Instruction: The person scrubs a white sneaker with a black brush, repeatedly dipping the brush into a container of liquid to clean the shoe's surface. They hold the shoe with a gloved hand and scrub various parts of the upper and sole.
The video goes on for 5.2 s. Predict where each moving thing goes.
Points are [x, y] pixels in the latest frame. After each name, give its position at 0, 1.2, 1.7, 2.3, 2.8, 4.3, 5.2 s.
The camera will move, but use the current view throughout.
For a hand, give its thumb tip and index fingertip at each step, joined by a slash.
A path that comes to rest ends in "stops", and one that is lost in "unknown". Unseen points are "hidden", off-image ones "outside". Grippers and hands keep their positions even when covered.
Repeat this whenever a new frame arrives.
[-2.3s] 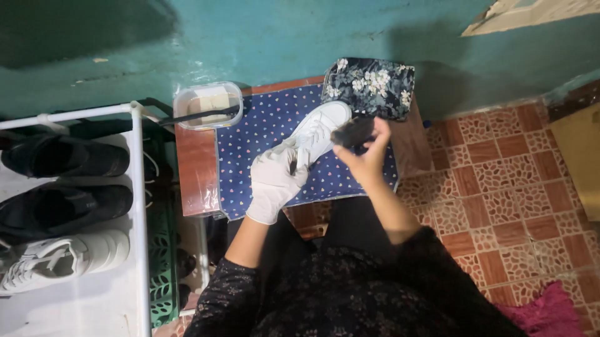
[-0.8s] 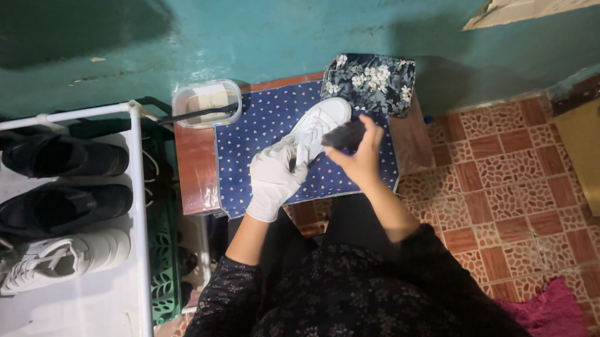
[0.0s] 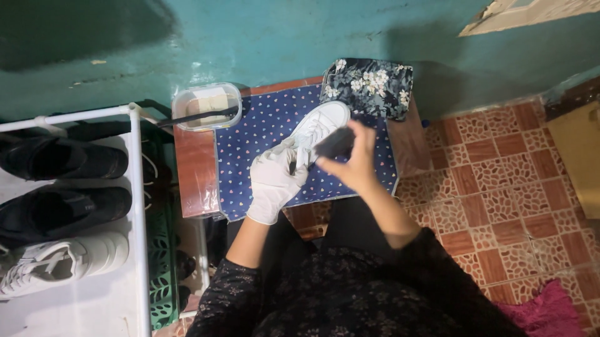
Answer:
black scrubbing brush: [335, 143] [336, 145] [342, 138] [362, 116] [355, 113] [364, 114] [344, 137]
right hand: [320, 164]/[349, 123] [324, 167]/[351, 126] [329, 162]/[358, 120] [341, 130]/[381, 92] [335, 131]/[369, 86] [345, 125]/[384, 87] [326, 156]/[361, 118]

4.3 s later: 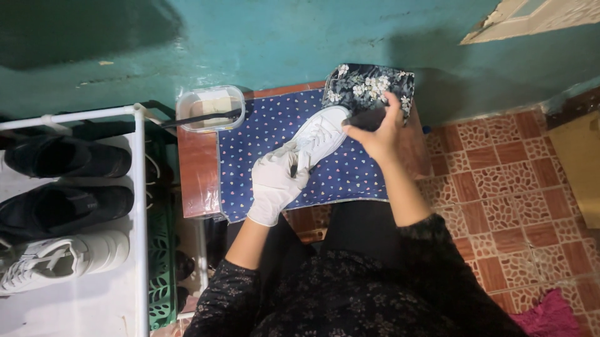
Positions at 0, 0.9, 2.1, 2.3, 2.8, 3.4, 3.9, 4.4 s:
black scrubbing brush: [366, 119] [345, 141] [338, 149] [327, 159] [350, 141] [358, 114] [308, 92] [197, 113]
right hand: [346, 130]/[386, 93] [327, 160]/[363, 123] [321, 165]/[357, 133] [312, 179]/[342, 144] [331, 155]/[374, 124] [341, 125]/[372, 91] [289, 108]/[308, 63] [174, 115]/[198, 77]

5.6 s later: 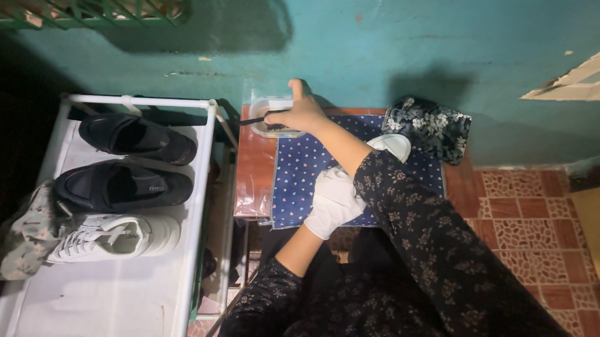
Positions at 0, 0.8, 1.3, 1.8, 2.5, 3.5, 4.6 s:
black scrubbing brush: [279, 119] [323, 117] [325, 120] [323, 121] [318, 121] [333, 113] [345, 117]
clear plastic container with soap and toothbrush: [277, 118] [317, 120] stops
left hand: [357, 196]/[350, 187] [361, 191]/[356, 187] [360, 191]/[357, 189] [361, 191]/[355, 188] [363, 191]/[358, 190] [360, 191]/[358, 187] [362, 202]/[357, 172]
right hand: [265, 121]/[289, 87] [310, 121]/[333, 86] [310, 127]/[333, 90] [310, 128]/[331, 93] [303, 129]/[327, 96] [317, 123]/[341, 86] [336, 140]/[356, 99]

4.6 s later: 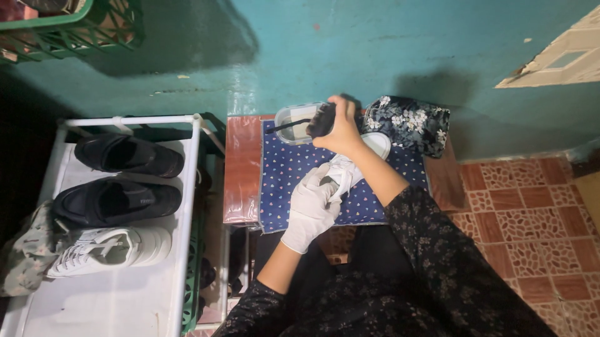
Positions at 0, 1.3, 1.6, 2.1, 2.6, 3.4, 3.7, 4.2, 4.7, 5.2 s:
black scrubbing brush: [322, 121] [322, 121] [323, 120] [323, 121] [321, 121] [321, 120] [320, 120] [320, 122] [321, 122] [376, 129]
left hand: [341, 201]/[336, 172] [341, 202]/[338, 180] [343, 190]/[345, 188] [332, 178]/[334, 169] [332, 175]/[334, 168] [332, 170]/[332, 164] [332, 172]/[331, 165] [332, 172]/[332, 166] [332, 171]/[332, 166] [337, 172]/[333, 165]
right hand: [316, 144]/[331, 102] [317, 144]/[332, 104] [317, 144]/[332, 103] [319, 145]/[332, 104] [318, 146]/[330, 105] [317, 144]/[331, 103] [315, 144]/[328, 102] [316, 144]/[327, 102] [316, 144]/[328, 102] [368, 154]/[396, 100]

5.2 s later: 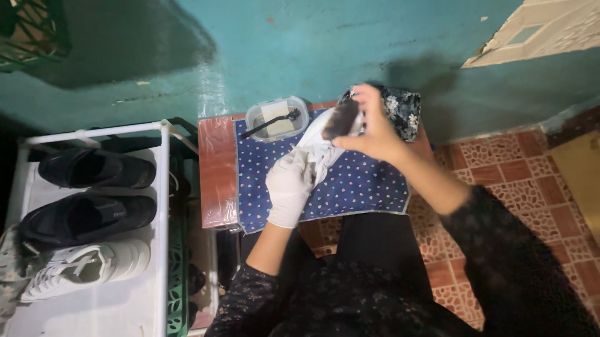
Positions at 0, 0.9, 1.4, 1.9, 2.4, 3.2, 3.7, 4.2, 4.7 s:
white sneaker: [316, 152] [329, 163] [328, 165] [327, 163] [327, 161] [331, 158] stops
black scrubbing brush: [340, 120] [364, 141] [357, 145] [350, 157] [358, 154] [367, 149] [371, 146] stops
left hand: [308, 166]/[304, 159] [324, 182]/[319, 182] [327, 184]/[322, 188] [327, 184]/[321, 184] [325, 179]/[319, 181] [322, 173]/[316, 172] stops
right hand: [335, 145]/[358, 89] [347, 160]/[379, 119] [342, 162]/[366, 122] [338, 179]/[363, 129] [341, 176]/[374, 136] [351, 170]/[386, 134] [357, 169]/[389, 133] stops

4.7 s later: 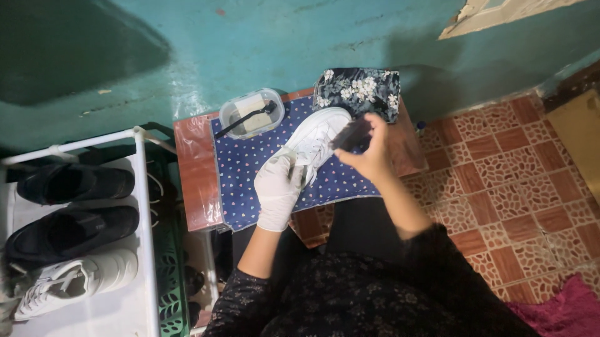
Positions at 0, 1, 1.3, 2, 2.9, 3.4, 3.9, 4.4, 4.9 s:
black scrubbing brush: [351, 134] [342, 137] [342, 135] [334, 131] [340, 140] [349, 142] [340, 153] [346, 146] [334, 156]
right hand: [336, 155]/[367, 116] [329, 160]/[355, 116] [331, 158]/[359, 117] [319, 148]/[343, 102] [327, 157]/[353, 116] [335, 158]/[366, 125] [323, 175]/[356, 138] [331, 165]/[365, 130] [322, 180]/[347, 137]

